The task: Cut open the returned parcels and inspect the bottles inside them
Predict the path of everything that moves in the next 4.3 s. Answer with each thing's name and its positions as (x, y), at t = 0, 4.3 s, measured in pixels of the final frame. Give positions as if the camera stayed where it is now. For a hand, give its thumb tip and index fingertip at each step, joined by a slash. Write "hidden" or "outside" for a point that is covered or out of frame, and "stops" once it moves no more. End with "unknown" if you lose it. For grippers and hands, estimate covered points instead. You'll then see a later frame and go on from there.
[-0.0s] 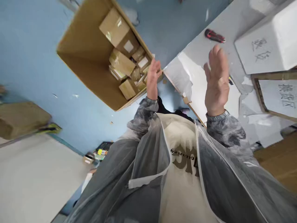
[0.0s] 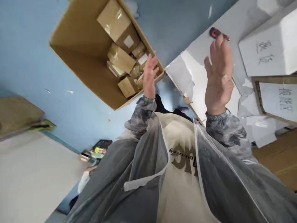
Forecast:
taped brown cardboard parcel: (121, 59) (133, 45)
left hand: (151, 73)/(151, 57) (106, 37)/(125, 38)
right hand: (222, 84)/(225, 45) (177, 42)/(171, 47)

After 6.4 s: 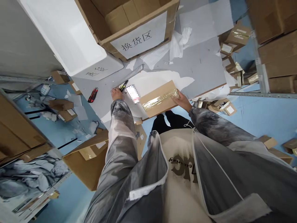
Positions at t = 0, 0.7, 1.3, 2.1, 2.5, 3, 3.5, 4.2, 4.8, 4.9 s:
taped brown cardboard parcel: (160, 98) (159, 96) (160, 95) (164, 93) (165, 93) (165, 93) (167, 92) (164, 96) (172, 87) (172, 89)
yellow and black utility knife: (123, 85) (165, 96) (150, 102) (144, 109) (146, 109) (144, 107) (147, 108) (142, 106) (148, 100) (147, 103)
left hand: (124, 84)/(122, 89) (162, 99)/(163, 92) (149, 105)/(154, 98) (148, 112)/(144, 106) (149, 111)/(145, 105) (149, 108)/(145, 103) (151, 111)/(147, 104) (147, 108)/(142, 102) (156, 102)/(148, 95) (152, 104)/(147, 97)
right hand: (169, 96)/(171, 87) (169, 95)/(169, 90) (172, 92)/(172, 89) (154, 103)/(150, 87) (156, 101)/(151, 88) (157, 98)/(152, 88) (160, 99)/(153, 87) (161, 89)/(161, 77) (174, 83)/(181, 77) (173, 83)/(183, 75)

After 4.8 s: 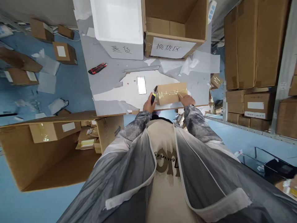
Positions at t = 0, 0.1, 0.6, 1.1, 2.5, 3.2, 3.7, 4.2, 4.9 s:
taped brown cardboard parcel: (172, 94) (172, 94) (171, 93) (171, 93) (166, 98) (167, 97) (162, 93) (162, 95) (162, 102)
yellow and black utility knife: (154, 95) (152, 97) (153, 99) (156, 104) (133, 97) (135, 99) stops
left hand: (157, 100)/(151, 92) (153, 100)/(149, 94) (155, 102)/(152, 97) (155, 108)/(155, 101) (139, 101)/(132, 96) (161, 96)/(161, 88) (157, 83)/(152, 82) (162, 97)/(165, 86) (155, 94)/(158, 90)
right hand: (177, 90)/(181, 89) (176, 90)/(183, 88) (165, 95)/(164, 87) (164, 96)/(164, 87) (164, 101)/(157, 87) (169, 96)/(179, 89) (170, 94)/(177, 91) (171, 97)/(175, 91) (167, 112)/(167, 107)

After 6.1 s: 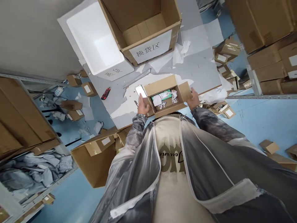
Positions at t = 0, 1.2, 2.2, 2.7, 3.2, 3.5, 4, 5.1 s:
taped brown cardboard parcel: (165, 98) (165, 98) (166, 96) (166, 96) (164, 94) (149, 92) (120, 102) (116, 108)
green product box: (164, 97) (164, 97) (163, 99) (162, 99) (158, 98) (151, 95) (124, 97) (158, 82)
left hand: (149, 102)/(141, 91) (162, 115)/(157, 95) (163, 113)/(157, 94) (165, 113)/(159, 94) (163, 112)/(157, 94) (149, 115)/(141, 95) (131, 115)/(112, 105) (133, 84)/(139, 78)
right hand: (187, 97)/(190, 88) (172, 101)/(172, 93) (163, 102)/(163, 96) (161, 97)/(162, 96) (161, 104)/(160, 98) (156, 100)/(155, 91) (126, 110)/(122, 89) (154, 95)/(155, 88)

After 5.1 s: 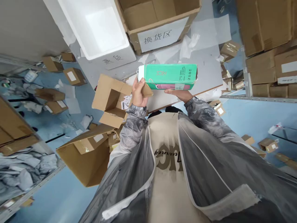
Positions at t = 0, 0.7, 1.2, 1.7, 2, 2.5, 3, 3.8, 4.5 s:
green product box: (169, 77) (169, 84) (168, 84) (166, 86) (166, 86) hidden hidden hidden hidden
light blue bottle with steel lid: hidden hidden hidden hidden (167, 81) (184, 58) (176, 61) (177, 80) (190, 73)
left hand: (142, 76)/(145, 70) (177, 81)/(169, 76) (169, 83)/(167, 83) (165, 89)/(164, 80) (169, 87)/(168, 78) (200, 67)/(173, 37) (192, 75)/(165, 37) (167, 57)/(172, 64) (197, 105)/(193, 53)
right hand: (164, 91)/(162, 83) (169, 78)/(165, 72) (169, 82)/(168, 76) (162, 89)/(163, 79) (163, 87)/(164, 78) (196, 87)/(188, 43) (184, 93)/(180, 44) (188, 64)/(179, 74) (176, 97)/(174, 64)

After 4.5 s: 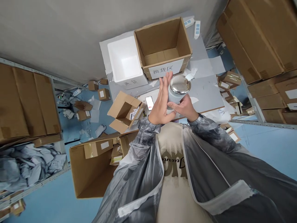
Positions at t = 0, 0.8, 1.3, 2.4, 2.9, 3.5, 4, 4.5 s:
green product box: hidden (175, 101) (172, 101) (172, 90) (168, 98) (162, 97) (157, 95) (158, 101)
light blue bottle with steel lid: (178, 90) (171, 91) (169, 96) (155, 82) (161, 81) (161, 81) hidden hidden
left hand: (182, 113)/(169, 76) (182, 94)/(171, 85) (177, 98)/(170, 91) (158, 89)/(144, 72) (168, 86)/(160, 65) (164, 95)/(157, 78) (156, 91)/(159, 82) (159, 93)/(164, 92)
right hand: (166, 106)/(169, 85) (169, 104)/(176, 92) (167, 104)/(168, 98) (166, 100)/(168, 84) (163, 95)/(166, 76) (161, 91)/(163, 75) (164, 92)/(159, 78) (156, 99)/(156, 81)

